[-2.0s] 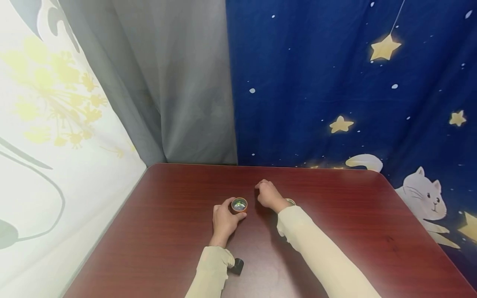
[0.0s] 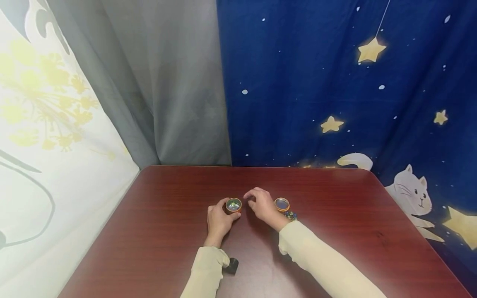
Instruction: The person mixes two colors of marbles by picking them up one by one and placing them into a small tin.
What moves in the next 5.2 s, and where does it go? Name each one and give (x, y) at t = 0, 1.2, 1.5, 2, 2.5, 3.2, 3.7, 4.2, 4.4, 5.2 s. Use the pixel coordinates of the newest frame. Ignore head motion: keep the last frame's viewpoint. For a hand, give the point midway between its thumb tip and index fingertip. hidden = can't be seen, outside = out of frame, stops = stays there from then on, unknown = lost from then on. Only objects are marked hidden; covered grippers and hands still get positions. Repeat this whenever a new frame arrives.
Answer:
right hand: (242, 201) (233, 208) (233, 208) (238, 207) (246, 209) (257, 213) (261, 217) (268, 223) (268, 224) (273, 226)

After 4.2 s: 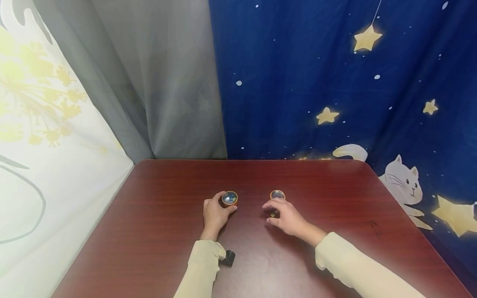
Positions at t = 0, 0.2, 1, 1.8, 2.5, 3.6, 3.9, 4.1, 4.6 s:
yellow-green glass marble: (273, 215) (273, 215) (273, 215) (272, 215) (272, 216) (262, 212) (259, 212) (256, 213) (251, 212)
right hand: (261, 215) (261, 216) (266, 218) (266, 217) (267, 217) (257, 213) (254, 213) (251, 213) (245, 212)

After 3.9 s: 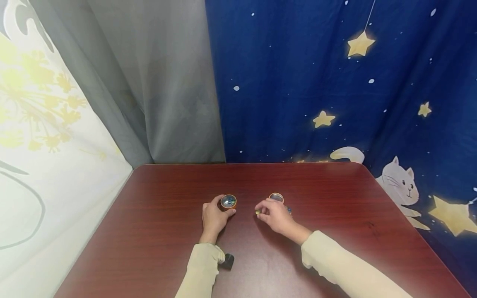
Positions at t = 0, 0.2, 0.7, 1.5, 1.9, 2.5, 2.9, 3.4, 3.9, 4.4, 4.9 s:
yellow-green glass marble: (258, 214) (255, 214) (250, 213) (245, 212) (244, 210) (239, 208) (235, 204) (233, 204) stops
right hand: (252, 214) (250, 214) (244, 213) (240, 212) (238, 210) (233, 208) (230, 205) stops

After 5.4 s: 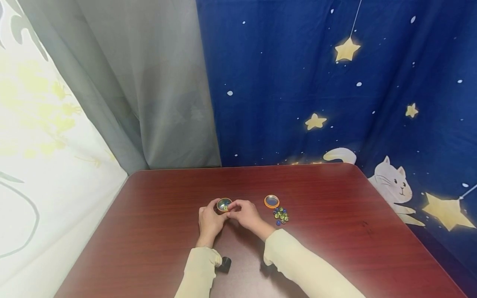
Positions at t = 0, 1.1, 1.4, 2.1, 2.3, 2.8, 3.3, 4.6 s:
right hand: (223, 213) (228, 217) (230, 218) (240, 219) (243, 220) (250, 219) (254, 221) (265, 223)

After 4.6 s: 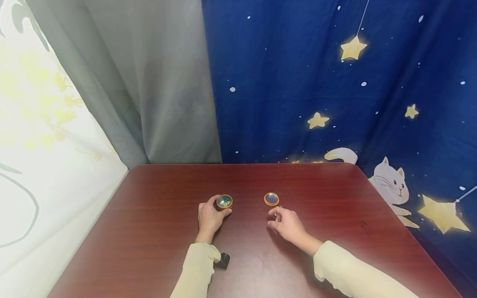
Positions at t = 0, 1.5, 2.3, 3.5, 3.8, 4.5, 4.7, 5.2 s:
blue glass marble: hidden (278, 220) (277, 220) (267, 220) (263, 218) (255, 217) (253, 216) (250, 214)
right hand: (265, 220) (273, 222) (272, 222) (263, 223) (258, 221) (250, 218) (248, 218) (244, 217)

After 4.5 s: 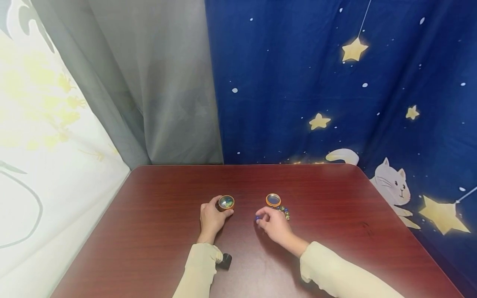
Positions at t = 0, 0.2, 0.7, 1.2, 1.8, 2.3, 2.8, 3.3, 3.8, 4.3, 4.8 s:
blue glass marble: (258, 218) (256, 217) (253, 215) (246, 214) (241, 213) (237, 209) (235, 208) (233, 205) stops
right hand: (253, 219) (251, 219) (247, 218) (241, 215) (235, 215) (232, 210) (230, 207) (227, 205) stops

